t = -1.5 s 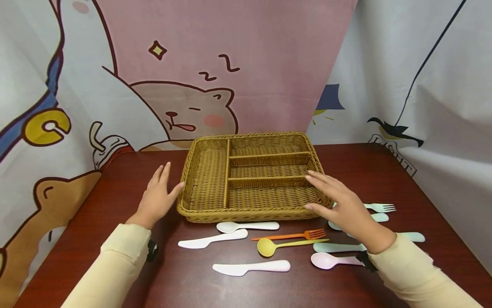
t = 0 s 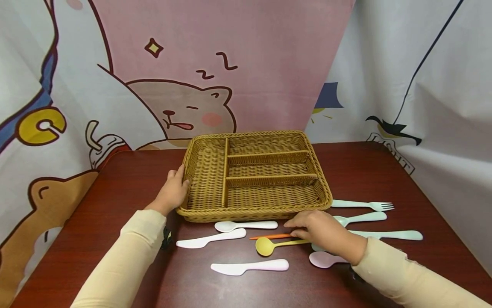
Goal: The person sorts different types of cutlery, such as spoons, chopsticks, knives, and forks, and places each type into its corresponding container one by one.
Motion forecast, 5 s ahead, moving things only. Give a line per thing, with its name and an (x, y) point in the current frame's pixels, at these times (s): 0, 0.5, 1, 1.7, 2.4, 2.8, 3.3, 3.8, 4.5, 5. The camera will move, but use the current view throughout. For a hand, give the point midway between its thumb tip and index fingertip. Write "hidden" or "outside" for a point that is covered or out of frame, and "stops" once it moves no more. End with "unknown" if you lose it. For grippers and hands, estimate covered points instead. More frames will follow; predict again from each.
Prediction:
orange plastic fork: (287, 235) (288, 235) (287, 232) (283, 222) (279, 193) (273, 187) (265, 188) (263, 193) (264, 201) (266, 202)
right hand: (294, 231) (296, 237) (295, 234) (294, 224) (291, 196) (284, 188) (275, 189) (271, 195) (271, 200) (271, 195)

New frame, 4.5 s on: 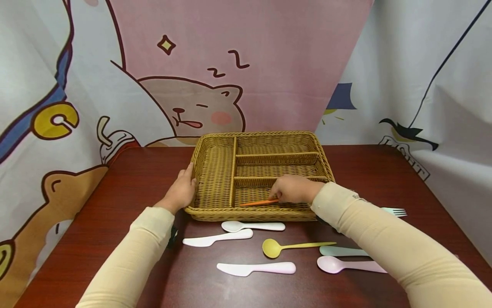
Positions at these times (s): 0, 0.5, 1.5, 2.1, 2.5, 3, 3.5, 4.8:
mint green plastic fork: (355, 252) (355, 252) (355, 252) (355, 252) (355, 252) (355, 252) (365, 256) (365, 242)
right hand: (279, 202) (279, 196) (325, 180) (346, 200) (350, 219) (352, 239) (354, 251) (352, 240)

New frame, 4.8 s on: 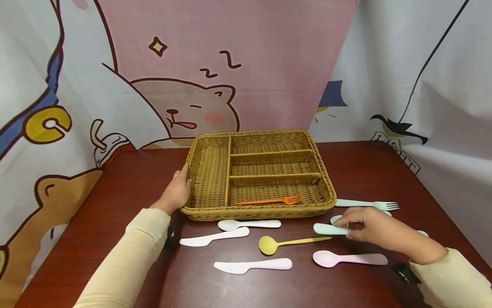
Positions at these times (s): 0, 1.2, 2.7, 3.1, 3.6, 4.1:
mint green plastic fork: (351, 232) (319, 185) (277, 187) (276, 195) (273, 200) (275, 203)
right hand: (346, 234) (315, 185) (274, 188) (273, 196) stops

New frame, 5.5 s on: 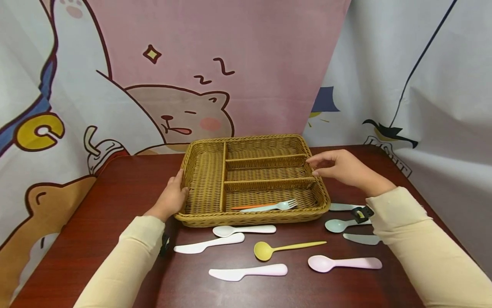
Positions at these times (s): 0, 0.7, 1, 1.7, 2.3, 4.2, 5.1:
mint green plastic fork: (354, 207) (354, 207) (354, 207) (354, 207) (357, 207) (337, 171) (300, 175)
right hand: (316, 168) (342, 178) (347, 185) (355, 199) (356, 208) (336, 172) (299, 175)

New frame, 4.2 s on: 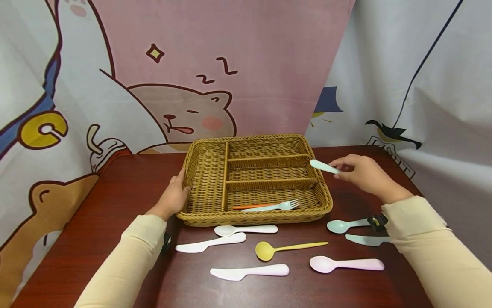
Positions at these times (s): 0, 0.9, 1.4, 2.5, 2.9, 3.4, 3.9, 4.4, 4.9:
mint green plastic fork: (341, 172) (302, 175) (285, 181) (264, 198) (264, 200) (265, 203) (267, 198) stops
right hand: (339, 172) (301, 175) (283, 182) (264, 200) (262, 202) (263, 205) (263, 195) (269, 185) (279, 186)

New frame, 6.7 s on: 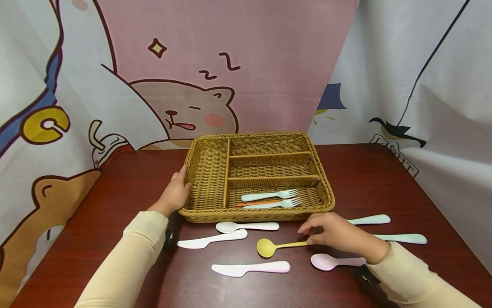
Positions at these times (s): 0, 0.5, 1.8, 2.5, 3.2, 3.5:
yellow plastic spoon: (286, 245) (286, 245) (286, 244) (285, 240) (281, 209) (280, 189)
right hand: (308, 240) (307, 247) (307, 246) (309, 243) (304, 212) (303, 193)

